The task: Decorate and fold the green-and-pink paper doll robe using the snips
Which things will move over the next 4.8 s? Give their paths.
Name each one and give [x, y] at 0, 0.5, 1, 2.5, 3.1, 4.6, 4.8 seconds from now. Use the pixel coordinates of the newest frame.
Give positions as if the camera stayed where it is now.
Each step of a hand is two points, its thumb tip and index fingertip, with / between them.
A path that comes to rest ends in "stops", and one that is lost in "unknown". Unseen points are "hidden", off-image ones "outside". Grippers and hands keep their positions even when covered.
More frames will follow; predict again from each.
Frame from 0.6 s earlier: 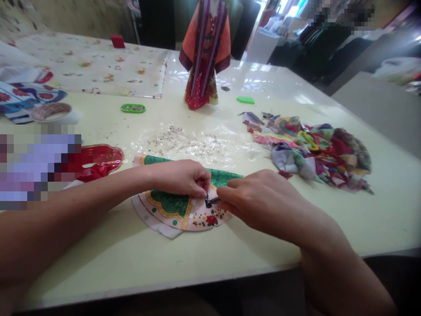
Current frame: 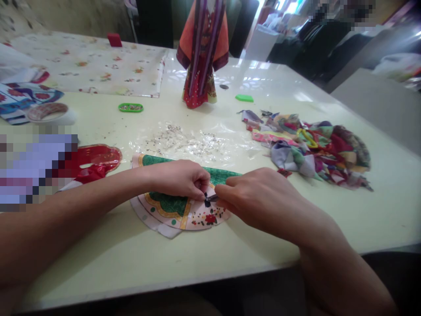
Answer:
small metal snips (tweezer-like): [213, 197] [213, 197] [213, 197] [231, 165] [232, 162] [235, 165] [236, 171]
left hand: [202, 198]/[201, 197] [203, 197]/[200, 196] [204, 198]/[198, 196] [199, 170]/[196, 169] [215, 192]/[206, 189] [170, 162]/[167, 157] [164, 164]/[163, 166]
right hand: [226, 195]/[234, 201] [226, 194]/[234, 201] [228, 194]/[233, 200] [232, 170]/[247, 170] [235, 168]/[250, 167] [243, 171]/[241, 172] [247, 177]/[251, 179]

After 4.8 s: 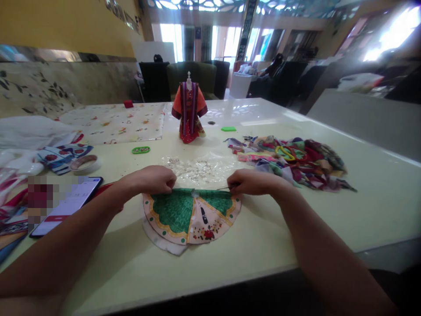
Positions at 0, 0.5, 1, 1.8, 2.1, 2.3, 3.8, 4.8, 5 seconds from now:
small metal snips (tweezer-like): [226, 189] [220, 174] [221, 168] [213, 169] [213, 169] [213, 170] [215, 172] [198, 180] [198, 180]
left hand: [168, 189]/[167, 192] [179, 185]/[181, 183] [188, 170]/[191, 172] [178, 172]/[181, 172] [180, 173]/[182, 174] [180, 173]/[181, 174] [178, 172]/[182, 171] [187, 180]/[190, 181] [187, 180]/[190, 181]
right hand: [235, 192]/[238, 193] [220, 177]/[222, 178] [221, 169]/[222, 169] [214, 172]/[218, 172] [215, 171]/[218, 171] [214, 173]/[218, 173] [215, 174]/[217, 176] [200, 182]/[205, 182] [198, 182]/[205, 183]

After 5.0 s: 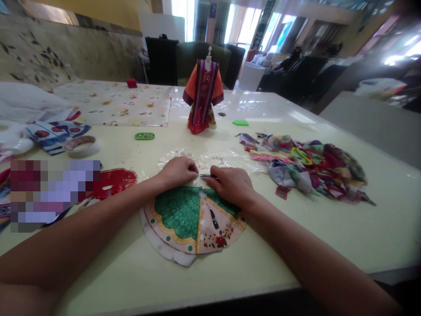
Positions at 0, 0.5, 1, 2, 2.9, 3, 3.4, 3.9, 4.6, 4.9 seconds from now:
small metal snips (tweezer-like): [207, 176] [206, 175] [206, 175] [207, 176] [208, 176] [207, 177] [206, 176] [213, 170] [226, 183] [232, 195]
left hand: [195, 175]/[197, 176] [195, 175]/[197, 176] [194, 175]/[197, 176] [196, 173]/[196, 176] [196, 173]/[196, 176] [196, 173]/[196, 176] [196, 173]/[196, 176] [196, 172]/[197, 175] [207, 181]/[206, 182] [210, 201]/[208, 202]
right hand: [208, 178]/[214, 179] [207, 178]/[214, 179] [207, 177]/[213, 178] [208, 179]/[214, 179] [209, 178]/[216, 180] [208, 179]/[214, 180] [208, 179]/[214, 180] [214, 172]/[221, 175] [230, 187]/[241, 190] [236, 201]/[254, 202]

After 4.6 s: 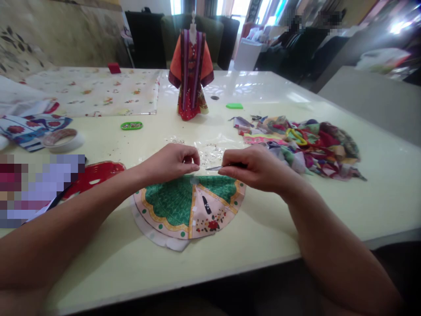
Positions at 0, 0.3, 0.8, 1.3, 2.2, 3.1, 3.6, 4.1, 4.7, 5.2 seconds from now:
small metal snips (tweezer-like): [216, 168] [222, 180] [228, 211] [226, 219] [229, 220] [224, 221] [232, 222] [227, 227] [247, 205] [199, 152]
left hand: [197, 167]/[196, 169] [201, 187]/[199, 189] [210, 193]/[209, 195] [208, 227]/[211, 229] [211, 229]/[206, 231] [209, 229]/[212, 224] [208, 231]/[215, 225] [208, 222]/[221, 225] [205, 228]/[212, 232] [171, 161]/[170, 172]
right hand: [220, 171]/[231, 174] [225, 185]/[244, 185] [231, 215]/[241, 216] [230, 224]/[238, 224] [235, 225]/[245, 228] [230, 227]/[240, 229] [236, 229]/[247, 230] [234, 233]/[243, 234] [249, 213]/[260, 216] [200, 155]/[210, 156]

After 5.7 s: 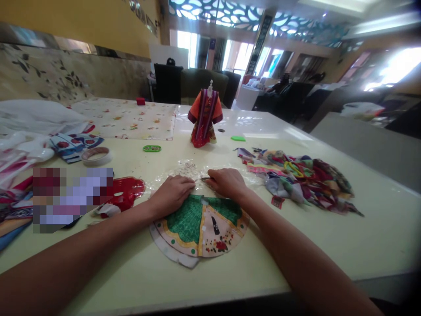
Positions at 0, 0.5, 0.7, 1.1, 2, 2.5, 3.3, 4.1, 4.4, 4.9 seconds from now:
small metal snips (tweezer-like): [207, 178] [206, 179] [205, 179] [209, 175] [230, 199] [239, 242] [233, 245] [237, 248] [234, 247] [233, 246]
left hand: [192, 189]/[197, 189] [192, 189]/[198, 189] [192, 189]/[198, 189] [191, 189]/[197, 189] [194, 192]/[201, 191] [215, 238]/[220, 239] [216, 243]/[221, 244] [219, 249]/[223, 249] stops
right hand: [207, 180]/[213, 180] [207, 180]/[212, 180] [207, 180]/[212, 180] [209, 176]/[214, 177] [227, 202]/[238, 208] [243, 249]/[254, 258] [238, 252]/[246, 256] [243, 255]/[251, 261] [240, 255]/[248, 260] [239, 254]/[247, 260]

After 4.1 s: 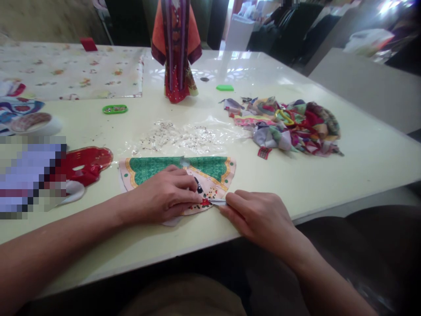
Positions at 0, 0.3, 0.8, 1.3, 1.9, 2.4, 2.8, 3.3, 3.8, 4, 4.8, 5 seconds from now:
small metal snips (tweezer-like): [219, 202] [216, 202] [216, 201] [217, 203] [223, 202] [234, 191] [213, 133] [215, 132] [218, 143] [222, 142] [221, 140] [225, 137]
left hand: [199, 206]/[204, 205] [198, 207]/[204, 205] [198, 207]/[205, 205] [196, 208]/[210, 204] [198, 212]/[212, 206] [195, 214]/[201, 212] [192, 188]/[198, 185] [173, 157]/[169, 175] [184, 157]/[192, 157] [197, 156]/[205, 156] [200, 151]/[209, 150] [199, 152]/[209, 148]
right hand: [224, 207]/[233, 210] [221, 208]/[230, 211] [220, 207]/[229, 210] [221, 209]/[230, 212] [228, 209]/[236, 212] [235, 195]/[247, 201] [213, 137]/[228, 140] [215, 136]/[227, 139] [220, 143]/[233, 143] [225, 143]/[239, 142] [225, 140]/[239, 140] [228, 138]/[241, 138]

